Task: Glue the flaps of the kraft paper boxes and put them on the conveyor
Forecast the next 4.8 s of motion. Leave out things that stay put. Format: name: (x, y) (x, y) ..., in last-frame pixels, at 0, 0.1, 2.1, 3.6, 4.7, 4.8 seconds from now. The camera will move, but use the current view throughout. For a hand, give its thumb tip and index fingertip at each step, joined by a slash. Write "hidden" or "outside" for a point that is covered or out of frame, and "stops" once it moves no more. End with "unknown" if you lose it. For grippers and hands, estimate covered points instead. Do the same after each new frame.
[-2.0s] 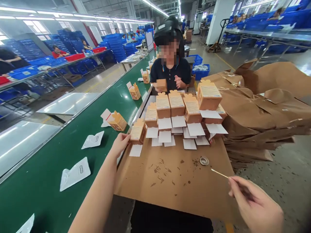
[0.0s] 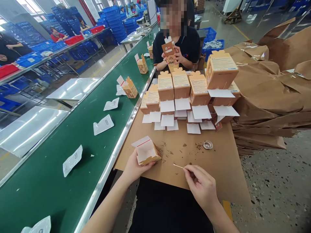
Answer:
thin glue swab: (179, 166) (182, 167) (224, 159) (184, 157) (197, 159) (202, 157)
kraft paper box: (147, 152) (148, 152) (125, 81) stops
kraft paper box: (153, 98) (153, 98) (120, 102) (156, 145) (94, 147) (97, 144)
left hand: (154, 161)/(149, 148) (155, 162)/(149, 150) (125, 107)/(123, 107) (165, 154)/(156, 143) (108, 148)/(88, 150) (109, 148)/(90, 149)
right hand: (187, 168)/(183, 173) (190, 168)/(186, 174) (236, 163)/(231, 166) (191, 159)/(186, 163) (205, 164)/(205, 166) (211, 162)/(211, 163)

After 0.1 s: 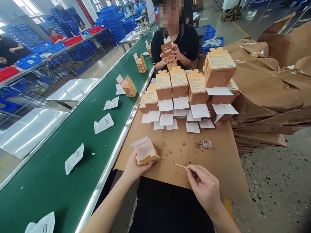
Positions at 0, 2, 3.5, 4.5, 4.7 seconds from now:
thin glue swab: (181, 166) (223, 158) (183, 156) (196, 158) (201, 156)
kraft paper box: (146, 152) (122, 80) stops
kraft paper box: (151, 97) (118, 102) (155, 145) (94, 147) (96, 145)
left hand: (154, 161)/(148, 149) (123, 107)/(121, 107) (164, 154)/(155, 142) (107, 148)/(88, 151) (108, 149)/(90, 149)
right hand: (189, 167)/(185, 173) (235, 161)/(230, 165) (190, 158)/(185, 162) (204, 163)/(204, 165) (210, 160)/(210, 162)

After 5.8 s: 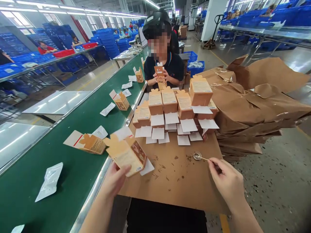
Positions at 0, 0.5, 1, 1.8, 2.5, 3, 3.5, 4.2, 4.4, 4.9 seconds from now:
thin glue swab: (203, 159) (180, 171) (163, 176) (177, 181) (179, 175) (193, 176) (208, 177) (200, 158) (186, 173) (164, 184)
kraft paper box: (126, 154) (139, 161) (142, 162) (147, 171) (66, 169) (97, 136) stops
kraft paper box: hidden hidden hidden hidden hidden (132, 109) (132, 110) (121, 159) (130, 164) (143, 165)
left hand: (129, 162)/(128, 152) (145, 170)/(140, 159) (151, 175)/(143, 161) (155, 181)/(146, 167) (95, 166)/(77, 167) (98, 150)/(91, 150) (133, 111)/(129, 114) (124, 170)/(127, 155) (134, 178)/(136, 165) (152, 175)/(145, 160)
right hand: (211, 160)/(208, 163) (187, 172)/(184, 174) (169, 176)/(165, 183) (187, 183)/(184, 188) (186, 178)/(187, 181) unknown

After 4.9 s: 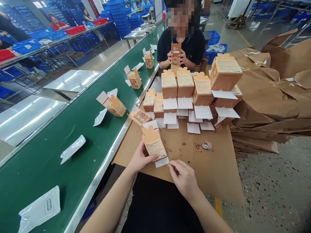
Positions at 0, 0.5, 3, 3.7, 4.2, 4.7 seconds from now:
thin glue swab: (170, 164) (184, 166) (212, 152) (219, 150) (213, 146) (189, 154)
kraft paper box: (154, 143) (156, 151) (102, 110) stops
kraft paper box: (140, 118) (140, 118) (155, 126) (125, 136) (147, 152) (154, 140)
left hand: (160, 155)/(154, 141) (161, 163)/(154, 146) (149, 122)/(140, 120) (123, 150)/(97, 119) (133, 151)/(134, 139) (151, 138)/(144, 133)
right hand: (173, 163)/(169, 170) (192, 168)/(188, 174) (222, 155)/(218, 159) (231, 155)/(225, 158) (220, 147)/(217, 151) (197, 155)/(193, 159)

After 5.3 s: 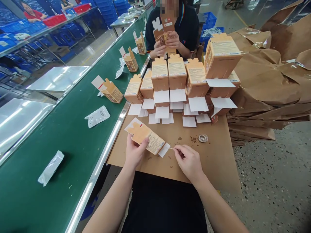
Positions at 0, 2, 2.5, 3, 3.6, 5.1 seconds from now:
thin glue swab: (173, 149) hidden hidden (214, 142) (197, 145) (182, 159)
kraft paper box: (148, 138) (82, 138) (79, 127) stops
kraft paper box: (134, 89) (134, 89) (134, 89) (103, 102) (147, 136) (126, 142)
left hand: (147, 137)/(139, 132) (99, 141)/(70, 140) (112, 95)/(113, 97) (105, 107)/(114, 106) (150, 144)/(145, 135) (135, 149)/(124, 141)

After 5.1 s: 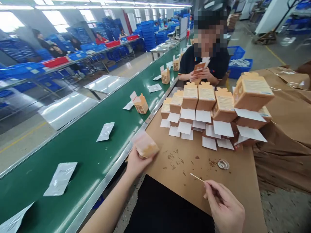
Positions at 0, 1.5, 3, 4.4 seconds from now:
thin glue swab: (198, 178) (235, 180) (197, 175) (198, 173)
kraft paper box: (146, 146) (137, 105) stops
kraft paper box: (176, 102) (164, 99) (169, 154) (114, 132)
left hand: (153, 154)/(144, 145) (165, 98)/(162, 104) (174, 166)/(166, 150) (124, 136)/(113, 131)
right hand: (206, 182)/(203, 186) (249, 189)/(241, 193) (205, 178)/(200, 181) (205, 178)/(206, 180)

